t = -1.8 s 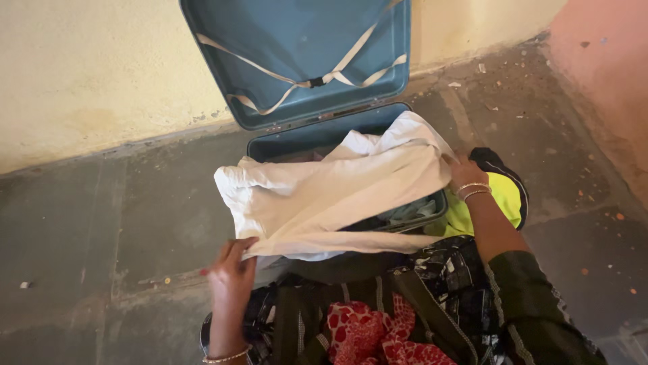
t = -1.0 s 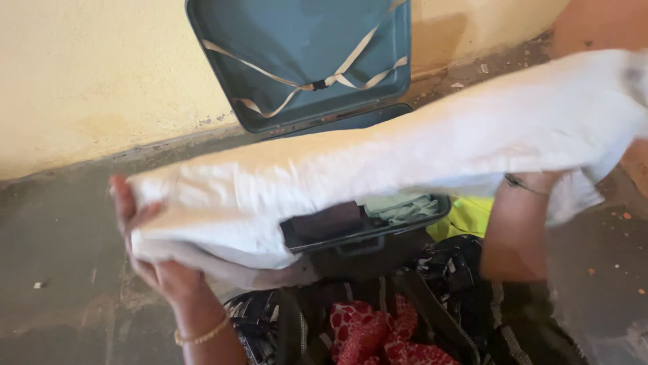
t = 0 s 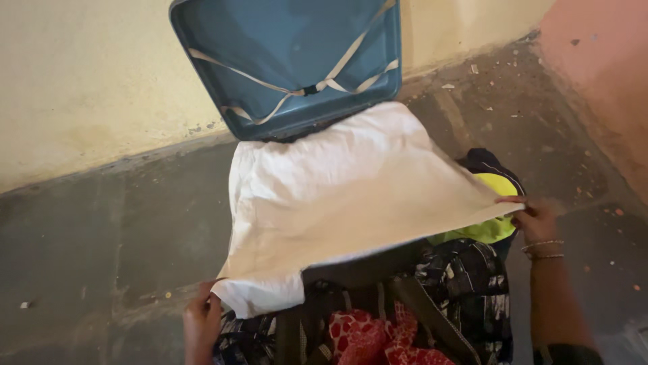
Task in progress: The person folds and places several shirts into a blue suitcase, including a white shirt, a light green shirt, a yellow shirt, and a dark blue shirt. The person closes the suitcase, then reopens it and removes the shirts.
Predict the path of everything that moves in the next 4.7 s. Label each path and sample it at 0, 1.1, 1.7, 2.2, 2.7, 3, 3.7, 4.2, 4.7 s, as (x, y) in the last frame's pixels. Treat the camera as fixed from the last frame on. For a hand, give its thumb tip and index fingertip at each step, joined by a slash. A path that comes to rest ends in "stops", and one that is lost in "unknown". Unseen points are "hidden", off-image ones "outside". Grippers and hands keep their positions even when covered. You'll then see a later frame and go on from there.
white long-sleeved shirt: (344, 203) (349, 183) (345, 185) stops
left hand: (216, 292)/(218, 289) (239, 237)/(232, 241) (237, 242)/(232, 243) (236, 241)/(232, 244) (234, 239)/(232, 243) (228, 233)/(225, 235) (230, 232)/(229, 233) (234, 235)/(230, 235) (238, 235)/(233, 234)
right hand: (512, 213)/(502, 202) (367, 242)/(372, 244) (304, 273)/(306, 270) (310, 268)/(312, 261) (310, 254)/(310, 241) (314, 211)/(300, 220) (397, 172)/(373, 166) (380, 200)/(387, 190) (392, 182)/(400, 184)

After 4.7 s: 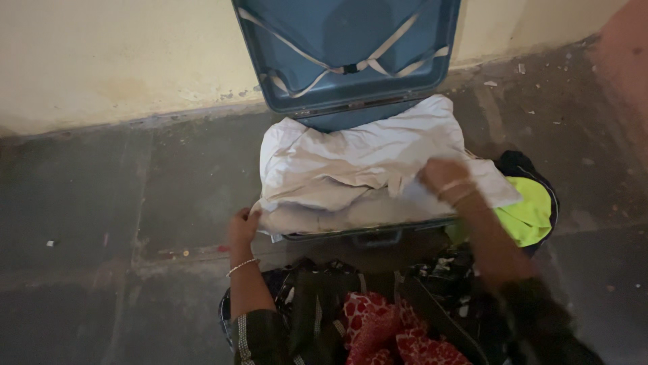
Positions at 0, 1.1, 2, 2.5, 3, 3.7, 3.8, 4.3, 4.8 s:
left hand: (259, 210)/(253, 210) (255, 216)/(252, 212) (253, 219)/(254, 213) (253, 220)/(252, 214) (256, 219)/(251, 219) (250, 188)/(244, 184) (252, 180)/(247, 178) (269, 152)/(256, 145) (263, 138)/(265, 137)
right hand: (422, 177)/(429, 180) (486, 62)/(485, 45) (492, 153)/(501, 158) (515, 139)/(514, 143) (500, 163)/(512, 154) (472, 135)/(473, 126) (464, 125)/(465, 121) (446, 108)/(439, 89) (444, 111)/(443, 88)

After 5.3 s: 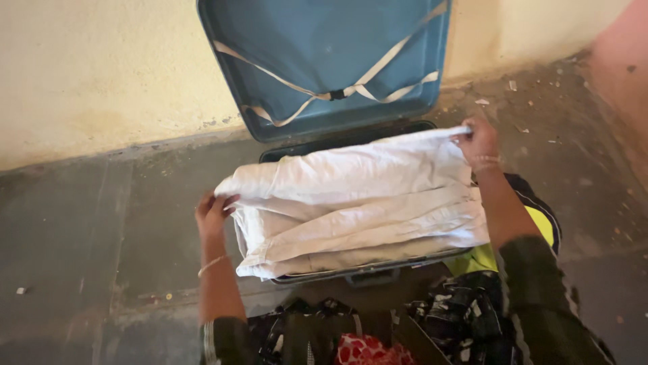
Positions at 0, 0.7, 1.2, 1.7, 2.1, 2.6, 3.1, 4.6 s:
white long-sleeved shirt: (356, 205) (367, 224) (373, 224) (375, 221) (372, 220) (376, 220) (376, 219) (370, 228)
left hand: (224, 197)/(225, 195) (240, 240)/(243, 235) (242, 229)/(246, 229) (250, 239)/(250, 217) (248, 244)/(244, 216) (249, 239)/(241, 216) (246, 228)/(240, 215) (239, 224)/(234, 216)
right hand: (461, 134)/(463, 126) (491, 216)/(489, 200) (326, 183)/(319, 178) (298, 199)/(288, 192) (284, 192)/(280, 185) (350, 181)/(370, 161) (364, 181)/(378, 166) (328, 304)/(336, 270)

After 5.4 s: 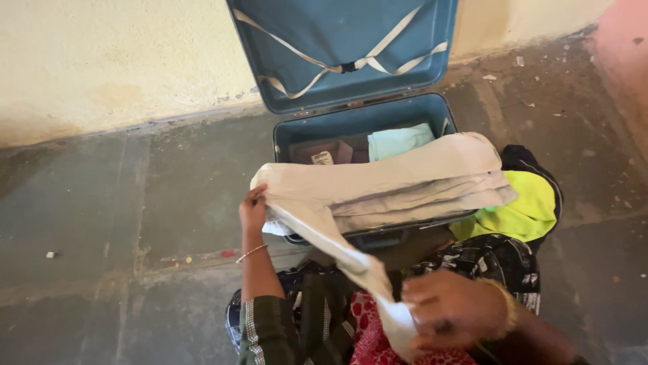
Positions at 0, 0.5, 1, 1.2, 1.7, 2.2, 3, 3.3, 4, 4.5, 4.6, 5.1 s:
left hand: (264, 196)/(264, 185) (266, 201)/(258, 183) (266, 203)/(258, 185) (265, 203)/(258, 185) (261, 197)/(259, 184) (266, 194)/(257, 184) (275, 195)/(263, 184) (272, 190)/(253, 180) (271, 190)/(248, 180) (269, 188)/(250, 175) (275, 187)/(261, 170) (400, 182)/(400, 171)
right hand: (415, 350)/(431, 327) (477, 267)/(458, 255) (531, 191)/(517, 177) (508, 211)/(515, 166) (492, 182)/(499, 171) (498, 149)/(505, 154) (504, 157)/(517, 146) (506, 151)/(510, 165) (490, 153)/(491, 166) (491, 157)/(483, 167) (492, 161)/(491, 176) (491, 151)/(498, 127)

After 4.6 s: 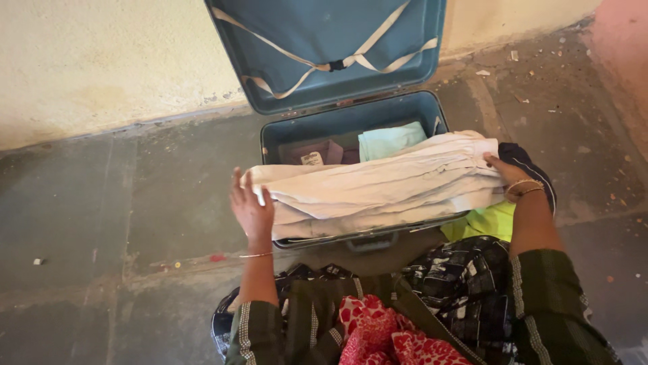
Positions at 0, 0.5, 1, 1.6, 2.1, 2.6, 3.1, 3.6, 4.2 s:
white long-sleeved shirt: (373, 188) (380, 186) (345, 192) (332, 192) stops
left hand: (264, 186)/(248, 170) (391, 180)/(393, 169) (360, 164)/(375, 168) (351, 189)/(348, 188) (355, 198)/(350, 187) (354, 199)/(345, 183) (349, 198)/(339, 182) (347, 197)/(338, 183) (332, 183)/(340, 178)
right hand: (487, 157)/(486, 172) (484, 148)/(492, 123) (394, 170)/(398, 133) (389, 175)/(388, 155) (371, 187)/(362, 177) (374, 187)/(367, 176) (401, 170)/(384, 158) (375, 184)/(365, 170) (370, 196)/(366, 189)

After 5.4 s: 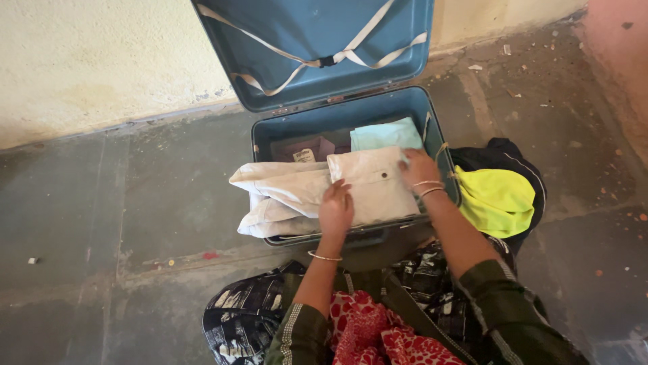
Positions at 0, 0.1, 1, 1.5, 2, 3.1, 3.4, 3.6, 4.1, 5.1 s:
white long-sleeved shirt: (326, 192) (327, 191) (311, 188) (276, 186) (258, 195) (275, 184) (277, 179) (270, 185) (277, 182) (303, 171)
left hand: (347, 196)/(347, 188) (358, 197)/(352, 186) (328, 178)/(329, 175) (279, 202)/(271, 189) (232, 212)/(231, 210) (200, 217)/(192, 213) (212, 209)/(197, 208) (250, 214)/(257, 216) (296, 227)/(289, 221) (291, 204)/(276, 182)
right hand: (401, 163)/(404, 151) (406, 171)/(414, 163) (347, 172)/(357, 161) (265, 183)/(276, 169) (255, 227)/(252, 193) (286, 174)/(280, 164) (291, 202)/(289, 181) (270, 208)/(265, 184) (289, 200)/(290, 181) (342, 140)/(328, 146)

